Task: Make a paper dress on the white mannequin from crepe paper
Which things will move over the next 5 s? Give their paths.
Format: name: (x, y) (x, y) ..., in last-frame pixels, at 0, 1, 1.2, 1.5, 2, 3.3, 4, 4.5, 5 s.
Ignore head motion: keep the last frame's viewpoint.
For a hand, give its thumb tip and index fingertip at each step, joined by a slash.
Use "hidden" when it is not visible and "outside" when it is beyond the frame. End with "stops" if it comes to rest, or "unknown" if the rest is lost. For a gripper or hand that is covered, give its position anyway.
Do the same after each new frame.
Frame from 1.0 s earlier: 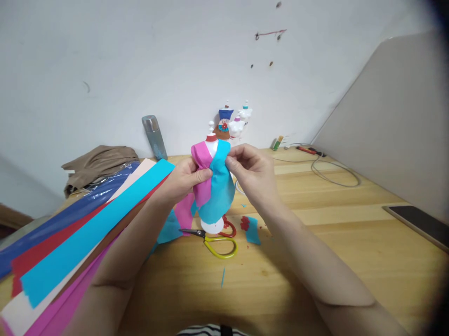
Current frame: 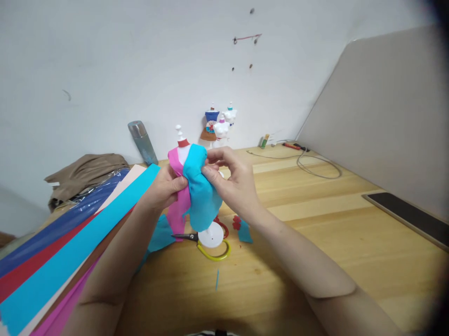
left hand: (189, 178)/(198, 171) (194, 177)/(207, 171) (195, 174)/(206, 166) (194, 167)/(205, 158) (196, 168)/(201, 161) (195, 165)/(201, 155) (199, 168)/(198, 166) stops

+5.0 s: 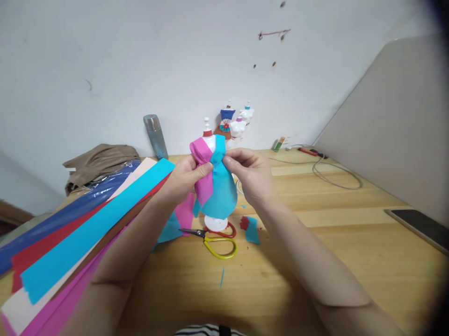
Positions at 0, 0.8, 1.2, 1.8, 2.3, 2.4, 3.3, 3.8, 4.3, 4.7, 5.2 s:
white mannequin draped in pink and blue crepe paper: (213, 175) (212, 175) (209, 173) (205, 170) (207, 172) (207, 171) (211, 173) (212, 174) (197, 173) (185, 182) (199, 185)
left hand: (216, 163)/(215, 165) (215, 162)/(213, 165) (207, 157)/(213, 156) (201, 150)/(207, 151) (204, 153)/(206, 154) (205, 153)/(207, 154) (213, 159)/(211, 160) (214, 161)/(212, 162) (191, 158)/(199, 151) (169, 162)/(195, 159) unknown
right hand: (218, 159)/(221, 159) (219, 160)/(224, 164) (221, 162)/(221, 165) (219, 163)/(219, 161) (217, 164)/(217, 160) (215, 165)/(216, 160) (217, 158)/(220, 165) (218, 156)/(224, 164) (217, 163)/(216, 162) (212, 181)/(204, 179) (211, 178)/(205, 185)

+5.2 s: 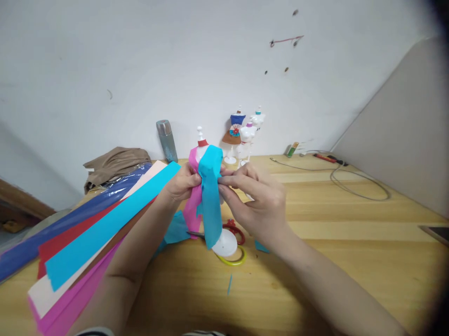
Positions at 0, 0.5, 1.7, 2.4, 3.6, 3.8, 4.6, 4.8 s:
white mannequin draped in pink and blue crepe paper: (208, 188) (216, 182) (213, 174) (216, 179) (218, 178) (217, 176) (207, 175) (203, 179)
right hand: (221, 181)/(214, 189) (226, 170)/(224, 169) (229, 164)/(226, 162) (224, 165)/(242, 182) (231, 160)/(241, 166) (230, 167)/(225, 166) (231, 166)/(230, 168) (228, 174)/(217, 165)

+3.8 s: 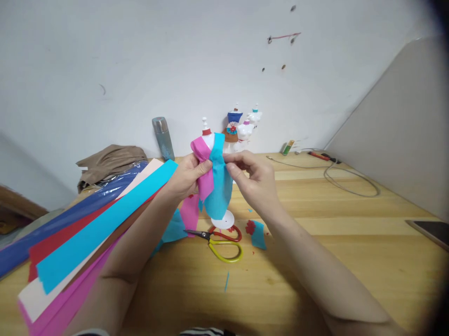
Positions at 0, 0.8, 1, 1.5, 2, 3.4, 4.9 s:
white mannequin draped in pink and blue crepe paper: (215, 175) (204, 173) (200, 178) (180, 173) (196, 172) (219, 185) (222, 180)
left hand: (215, 159)/(217, 158) (200, 143)/(208, 147) (194, 149)/(205, 148) (170, 146)/(185, 145) (188, 141)/(193, 145) (231, 170)/(228, 169) (228, 168)/(227, 165)
right hand: (228, 165)/(222, 164) (228, 164)/(228, 166) (225, 172)/(214, 163) (220, 207)/(222, 208) unknown

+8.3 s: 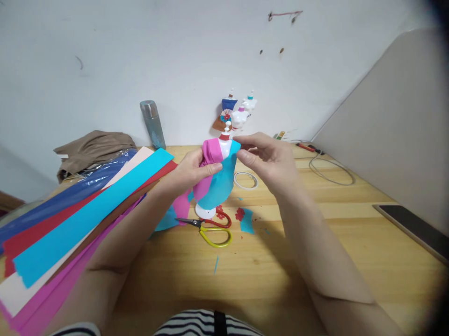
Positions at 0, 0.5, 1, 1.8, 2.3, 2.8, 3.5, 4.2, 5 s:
left hand: (226, 166)/(225, 155) (229, 170)/(229, 155) (230, 172)/(230, 163) (228, 168)/(227, 160) (228, 167)/(227, 155) (225, 167)/(226, 157) (225, 169)/(223, 160) (224, 168)/(227, 158) (222, 164)/(224, 156)
right hand: (232, 152)/(230, 148) (227, 154)/(228, 151) (228, 153)/(227, 156) (214, 169)/(220, 154) (216, 166)/(218, 160) (230, 159)/(236, 169) (225, 156)/(237, 165) (222, 159)/(230, 154) (220, 165)/(226, 163)

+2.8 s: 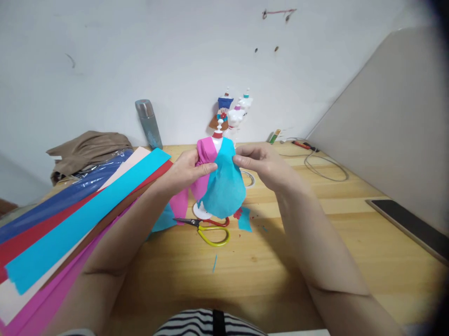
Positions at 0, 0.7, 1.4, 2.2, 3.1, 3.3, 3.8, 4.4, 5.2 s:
right hand: (226, 158)/(233, 168) (221, 155)/(234, 164) (218, 158)/(227, 153) (217, 164)/(223, 162) (209, 165)/(227, 166) (211, 163)/(227, 167) (214, 162)/(226, 167) (214, 163)/(227, 166) (216, 163)/(217, 168)

